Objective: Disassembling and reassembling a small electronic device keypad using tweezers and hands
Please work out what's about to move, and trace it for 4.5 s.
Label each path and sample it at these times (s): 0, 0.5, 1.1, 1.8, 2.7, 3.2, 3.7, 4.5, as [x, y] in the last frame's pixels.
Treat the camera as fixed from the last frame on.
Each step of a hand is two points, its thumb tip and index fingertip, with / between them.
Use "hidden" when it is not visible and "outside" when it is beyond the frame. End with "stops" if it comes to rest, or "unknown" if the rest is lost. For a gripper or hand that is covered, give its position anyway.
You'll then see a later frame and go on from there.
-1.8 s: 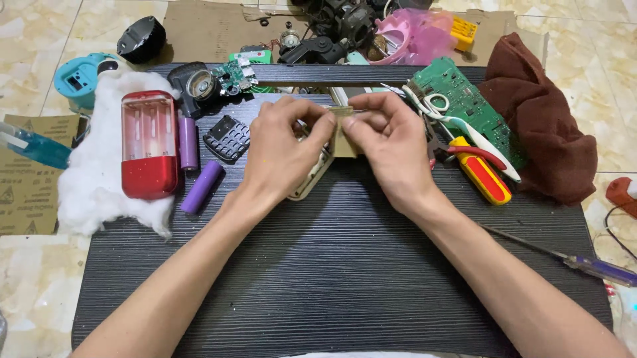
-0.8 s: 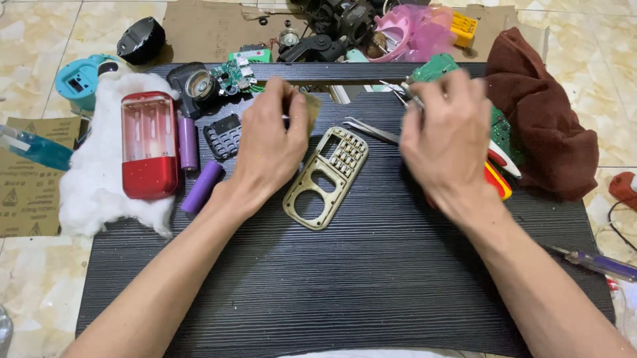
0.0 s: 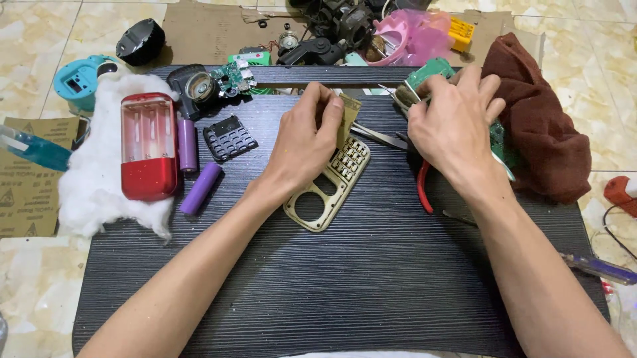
tan sandpaper piece: [347, 117] [347, 118] [332, 108] [353, 121] [322, 104] [332, 105] [330, 101] [316, 97]
small white-handled scissors: [412, 93] hidden hidden hidden hidden hidden [408, 136] [366, 117]
curved metal tweezers: [379, 136] [379, 136] [379, 136] [379, 136] [365, 143] [381, 146] [392, 125] hidden
red-handled pliers: [424, 174] [424, 174] [424, 174] [424, 174] [410, 163] [447, 160] [493, 156] [446, 143]
white and teal toothbrush: [423, 107] [486, 153] [477, 146] [480, 143] [444, 112] stops
left hand: [339, 99]/[335, 114] [339, 101]/[333, 114] [325, 93]/[322, 102] [347, 104]/[343, 115] [313, 88]/[311, 94] [324, 92]/[324, 99] [323, 91]/[322, 96] [317, 99]/[313, 96]
right hand: [426, 105]/[422, 99] [410, 104]/[408, 102] [403, 101]/[405, 100] [409, 95]/[401, 94] [389, 162]/[400, 126] [391, 164]/[398, 132] [412, 145]/[412, 123] [379, 123]/[372, 119]

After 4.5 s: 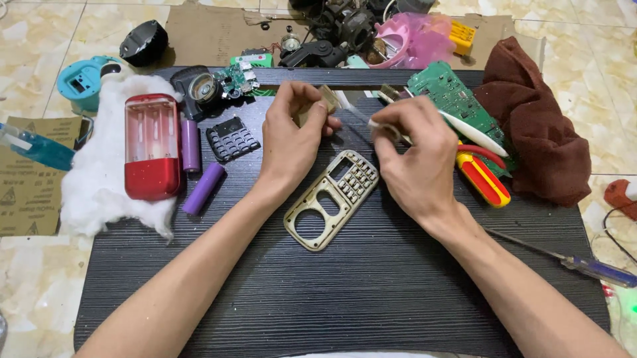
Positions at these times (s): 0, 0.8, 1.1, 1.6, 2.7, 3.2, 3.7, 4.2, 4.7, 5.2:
tan sandpaper piece: [320, 101] [309, 104] [307, 104] [303, 104] [305, 110] [304, 113] [300, 116] stops
small white-handled scissors: [370, 122] [336, 130] [332, 133] [348, 125] [343, 140] [342, 138] [341, 137] [338, 135] [339, 138] [346, 143]
left hand: [321, 103]/[317, 101] [329, 107]/[315, 92] [325, 107]/[310, 89] [310, 102]/[308, 88] [302, 101]/[299, 98] [304, 104]/[303, 102] [308, 105]/[306, 101] [306, 107]/[307, 103] [311, 116]/[309, 113] [293, 115]/[293, 109]
right hand: [383, 128]/[376, 124] [343, 149]/[344, 128] [334, 140]/[328, 110] [343, 154]/[347, 108] [352, 160]/[335, 128] [352, 156]/[334, 126] [348, 156]/[331, 125] [347, 152]/[330, 121] [344, 147]/[331, 130] [354, 154]/[338, 136]

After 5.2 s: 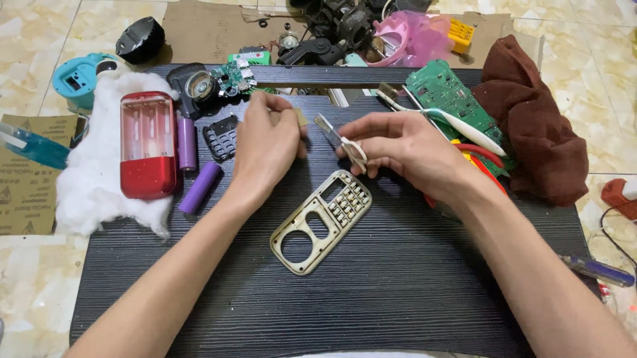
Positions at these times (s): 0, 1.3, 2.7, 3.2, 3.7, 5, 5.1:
beige keypad faceplate: [320, 222] [320, 222] [316, 172] [316, 162] [317, 154] [314, 159] [313, 159]
tan sandpaper piece: [300, 117] hidden [220, 138] stops
small white-handled scissors: [343, 142] [263, 121] [239, 125] stops
tiny sandpaper strip: [322, 121] hidden hidden [351, 131] [350, 130] hidden hidden
left hand: [290, 114]/[290, 107] [265, 126]/[259, 116] [348, 141]/[336, 119] [329, 106]/[339, 98] [335, 99]/[338, 93] [336, 103]/[335, 110] [336, 104]/[336, 109]
right hand: [352, 153]/[336, 135] [325, 121]/[327, 107] [359, 134]/[371, 128] [353, 142]/[349, 120] [357, 132]/[354, 127] [345, 142]/[336, 141] [343, 146]/[333, 146]

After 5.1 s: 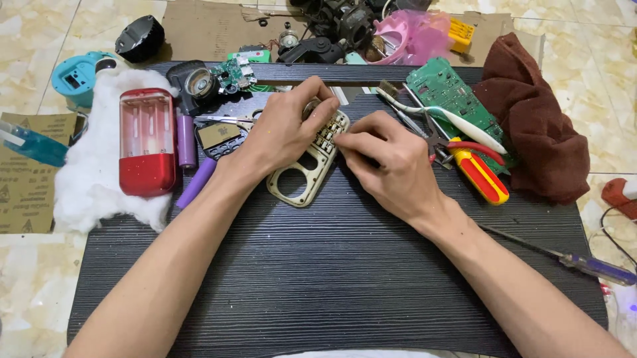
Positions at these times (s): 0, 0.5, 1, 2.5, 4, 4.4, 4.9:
right hand: [342, 144]/[333, 143] [348, 142]/[344, 142] [349, 138]/[344, 135] [351, 141]/[345, 137] [349, 140]/[344, 138] [350, 140]/[343, 137] [347, 146]/[341, 143]

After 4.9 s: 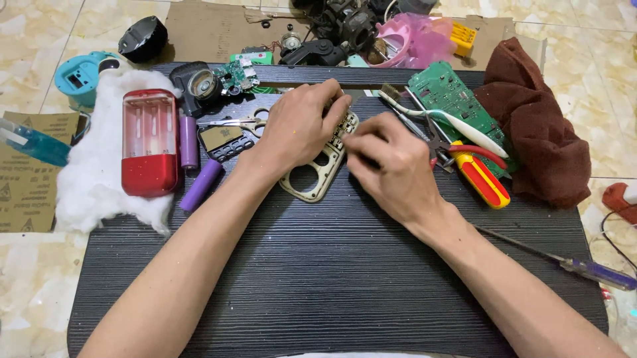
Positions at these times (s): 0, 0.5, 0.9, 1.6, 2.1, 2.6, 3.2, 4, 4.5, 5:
right hand: [349, 148]/[342, 145] [348, 148]/[344, 146] [350, 142]/[343, 140] [350, 147]/[342, 141] [354, 141]/[349, 139] [344, 157]/[340, 153] [340, 158]/[339, 154] [341, 156]/[337, 151] [352, 147]/[345, 141] [345, 152]/[340, 147]

